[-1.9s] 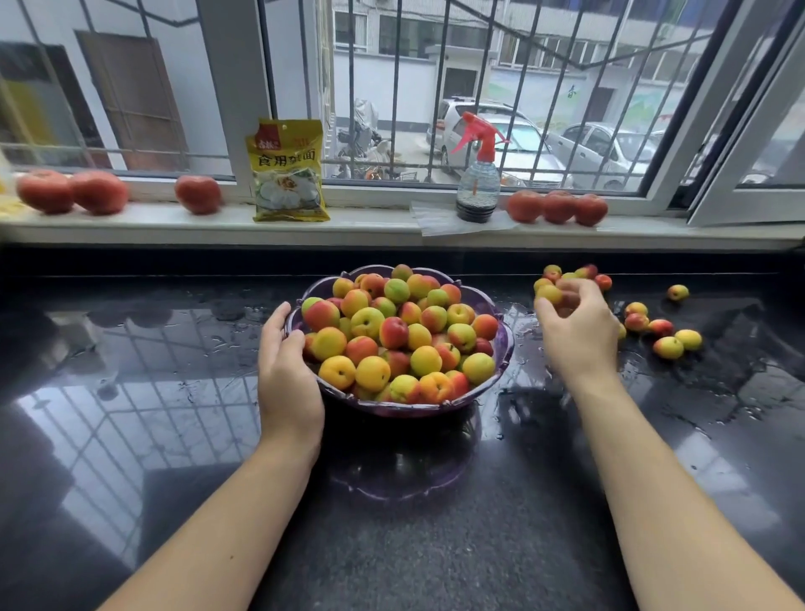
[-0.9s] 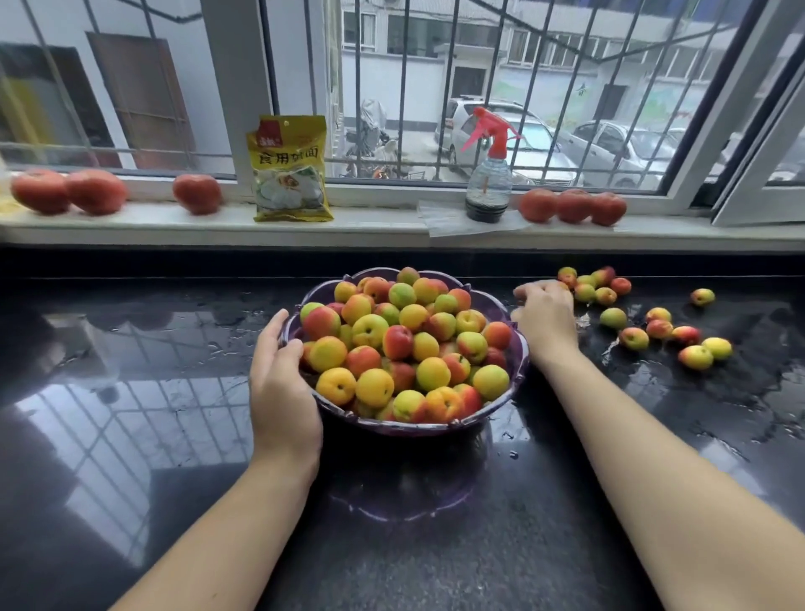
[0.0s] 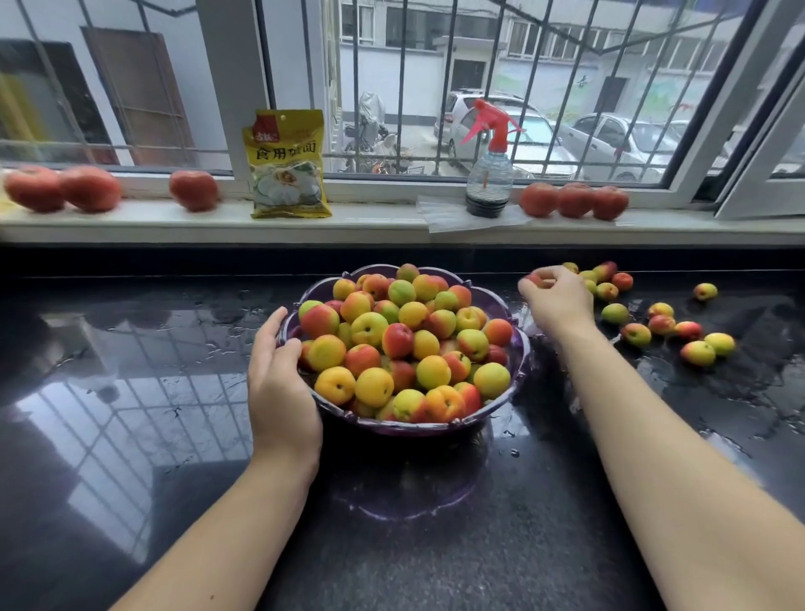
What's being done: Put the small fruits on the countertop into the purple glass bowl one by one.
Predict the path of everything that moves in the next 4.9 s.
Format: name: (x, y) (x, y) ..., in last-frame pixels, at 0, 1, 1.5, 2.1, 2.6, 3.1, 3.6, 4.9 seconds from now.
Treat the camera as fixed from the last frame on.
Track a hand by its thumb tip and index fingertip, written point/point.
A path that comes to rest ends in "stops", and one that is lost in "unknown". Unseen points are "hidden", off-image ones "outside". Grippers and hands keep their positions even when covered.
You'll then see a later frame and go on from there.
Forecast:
purple glass bowl: (402, 352) (402, 349) (403, 351) (404, 350) (403, 351) (403, 350) (403, 350) (443, 355)
red-orange apricot: (536, 280) (492, 307) (492, 307) (492, 307) (492, 307) (492, 307) hidden hidden
green apricot: (614, 314) hidden hidden hidden hidden hidden (425, 286) (462, 298)
left hand: (289, 341)/(290, 303) (292, 340)/(289, 306) (292, 339)/(291, 306) (295, 338)/(292, 305) (298, 343)/(297, 307) (294, 340)/(292, 306) (296, 337)/(292, 302) (338, 381)/(313, 349)
right hand: (523, 282)/(530, 279) (617, 316)/(617, 302) (529, 286)/(533, 286) (498, 253)/(491, 247) (576, 313)/(575, 296) (577, 329)/(580, 315) (415, 280)/(417, 270) (670, 364)/(663, 353)

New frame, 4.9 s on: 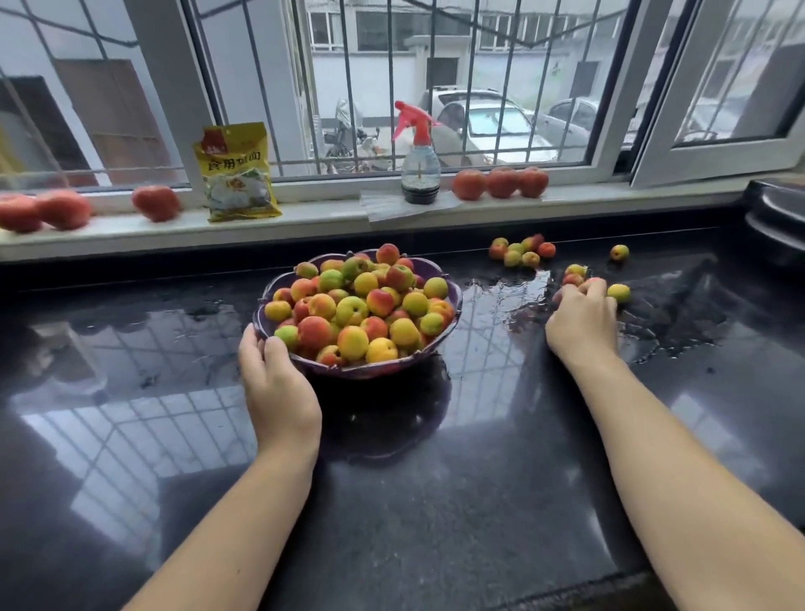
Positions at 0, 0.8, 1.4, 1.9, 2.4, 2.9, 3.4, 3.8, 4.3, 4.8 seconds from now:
purple glass bowl: (358, 315) (358, 316) (371, 312) (373, 313) (373, 312) (372, 311) (390, 304) stops
blushed yellow apricot: (572, 281) (572, 281) hidden hidden (401, 231) (380, 279) stops
yellow apricot: (512, 258) (512, 258) (512, 258) (512, 258) (512, 258) (512, 258) (512, 258) (492, 246) (458, 226) (432, 273)
left hand: (265, 338)/(249, 318) (264, 335)/(255, 313) (297, 336)/(284, 327) (294, 326)/(284, 323) (290, 331)/(281, 323) (290, 331)/(263, 306) (325, 317)/(304, 291) (295, 292)/(293, 279) (294, 298)/(297, 278) (296, 298)/(296, 277)
right hand: (569, 312)/(565, 305) (471, 266)/(460, 276) (539, 295)/(542, 277) (551, 287)/(554, 276) (389, 238)/(389, 217) (451, 233)/(440, 236) (515, 289)/(508, 279) (505, 276)/(503, 248) (455, 214)/(457, 217) (479, 222)/(473, 229)

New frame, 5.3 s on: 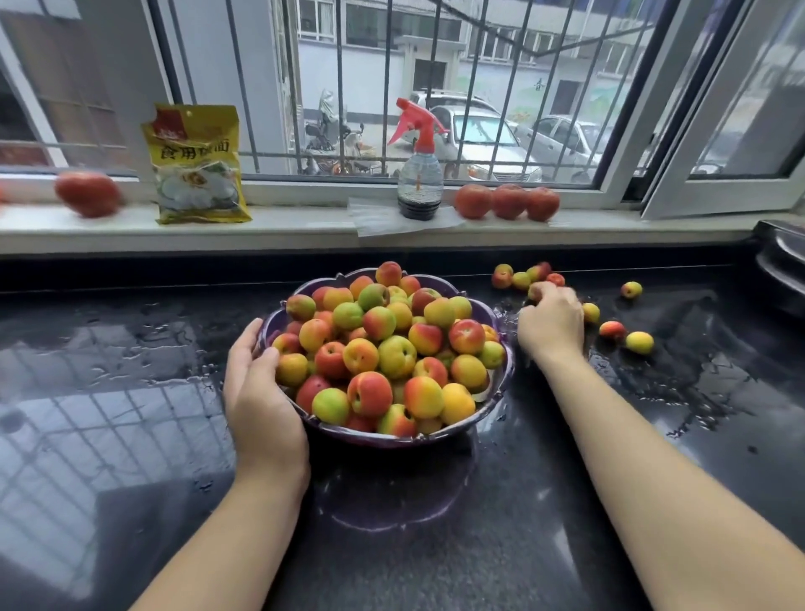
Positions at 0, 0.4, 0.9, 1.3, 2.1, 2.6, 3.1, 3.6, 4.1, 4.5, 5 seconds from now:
small orange-green apricot: (535, 292) (530, 284) (457, 298) stops
small yellow-green apricot: (521, 280) (521, 280) (521, 280) (521, 280) (464, 275) (413, 270) (436, 284) stops
red and yellow apricot: (501, 280) (501, 280) (501, 280) (501, 280) (501, 280) (501, 280) (501, 280) (479, 273) (449, 263) (416, 252) (413, 286)
left hand: (268, 350)/(264, 315) (269, 351)/(267, 327) (268, 337)/(276, 317) (269, 331)/(280, 310) (272, 341)/(280, 313) stops
right hand: (535, 309)/(534, 289) (525, 293)/(530, 285) (456, 275)/(454, 277) (514, 310)/(500, 305) (519, 299)/(526, 288) (407, 263)/(409, 255) (538, 268)/(525, 269) (490, 292)/(489, 281) (491, 294)/(488, 285) (412, 250)/(404, 238) (502, 264)/(486, 260)

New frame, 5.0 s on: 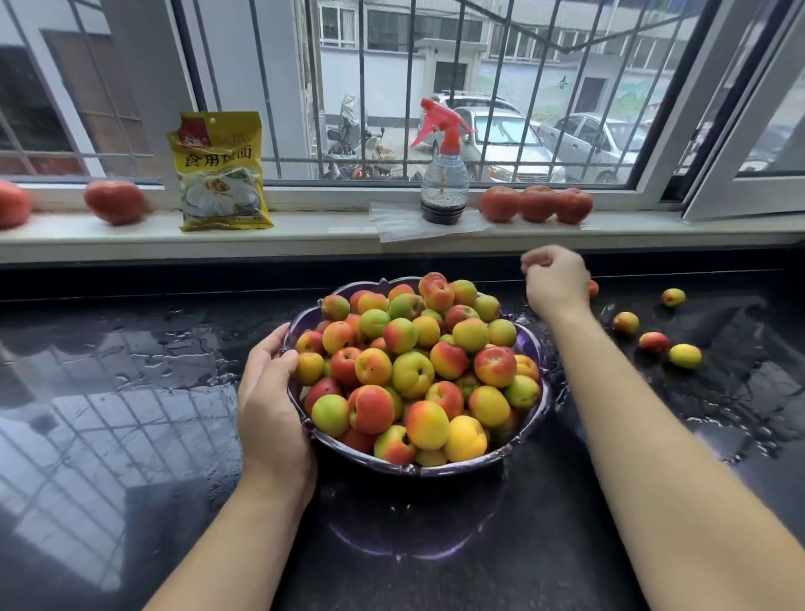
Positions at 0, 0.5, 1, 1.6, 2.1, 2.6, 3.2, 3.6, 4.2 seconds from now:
yellow and red apricot: hidden hidden (532, 284) (502, 333) (502, 333) (502, 333) hidden hidden hidden
dark red apricot: (570, 277) (570, 277) (570, 277) (570, 277) (562, 279) (541, 291) (495, 317) (506, 319) (506, 319)
right hand: (532, 271)/(515, 266) (513, 292)/(529, 263) (521, 291)/(525, 287) (563, 320)/(540, 320) (566, 294)/(563, 273) (565, 293)/(559, 279) (482, 299)/(481, 300) (580, 301)/(574, 320) (573, 297)/(575, 286)

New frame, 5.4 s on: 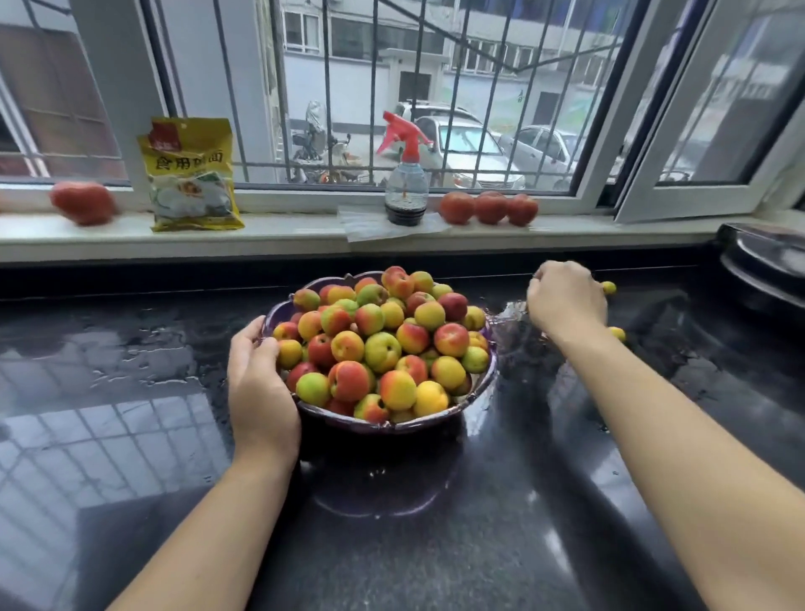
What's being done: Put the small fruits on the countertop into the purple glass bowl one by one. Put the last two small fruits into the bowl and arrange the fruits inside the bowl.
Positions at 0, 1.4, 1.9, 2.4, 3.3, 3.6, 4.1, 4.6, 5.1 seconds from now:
purple glass bowl: (377, 354) (383, 352) (397, 346) (400, 348) (398, 345) (394, 346) (399, 347) (386, 361) (396, 348)
red apricot with yellow patch: (589, 325) (589, 325) (558, 290) (514, 241) (303, 321) stops
bright yellow-green apricot: (616, 334) (616, 334) (616, 334) (616, 334) (616, 334) (591, 329) (549, 320) (323, 300) (326, 303)
left hand: (268, 339)/(272, 315) (274, 335)/(276, 312) (300, 345)/(274, 315) (293, 342)/(274, 313) (289, 339)/(291, 313) (291, 344)/(286, 315) (292, 342)/(297, 315) (290, 344)/(302, 313) (539, 388)/(558, 346)
right hand: (543, 281)/(541, 283) (462, 241)/(454, 240) (597, 338)/(595, 317) (503, 249)/(505, 225) (474, 249)/(464, 255) (606, 343)/(606, 322) (544, 323)/(549, 311) (329, 306)/(323, 294) (555, 285)/(540, 291)

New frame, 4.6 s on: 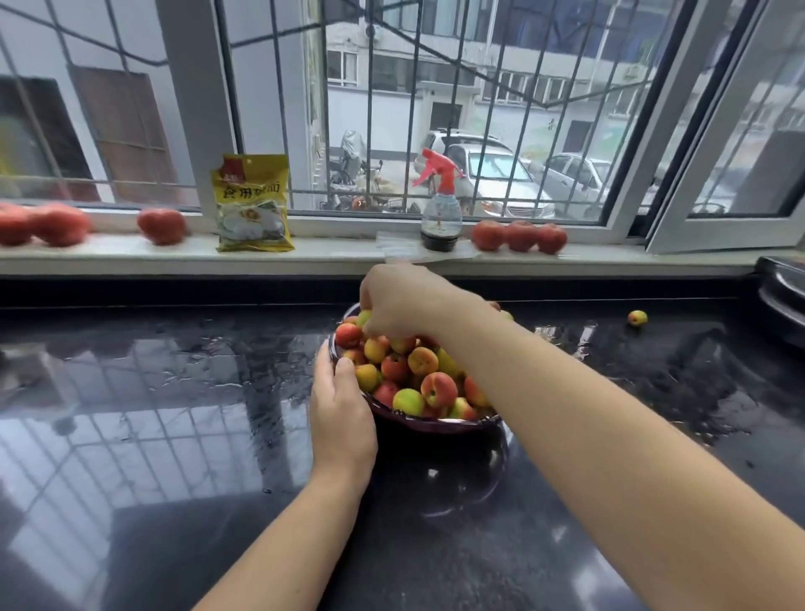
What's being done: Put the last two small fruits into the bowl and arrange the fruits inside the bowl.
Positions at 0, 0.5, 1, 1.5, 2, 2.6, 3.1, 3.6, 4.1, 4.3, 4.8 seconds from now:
small yellow apricot with red blush: (636, 319) (636, 319) (636, 319) (596, 301) (557, 316) (496, 341) hidden hidden hidden hidden hidden
left hand: (337, 355)/(348, 328) (565, 403)/(584, 366) (630, 414)/(604, 396) (620, 414)/(595, 413) (312, 346)/(304, 319) (342, 374)/(340, 332) (345, 372)/(319, 330) (346, 372)/(337, 320) (436, 309)/(438, 279) (446, 314)/(450, 283) (399, 299)/(400, 286)
right hand: (371, 323)/(366, 312) (582, 312)/(568, 317) (657, 324)/(659, 304) (589, 301)/(594, 294) (418, 352)/(412, 326) (489, 329)/(491, 342) (442, 345)/(426, 320) (509, 312)/(510, 299) (439, 289)/(434, 287) (471, 282)/(449, 291) (458, 312)/(451, 296)

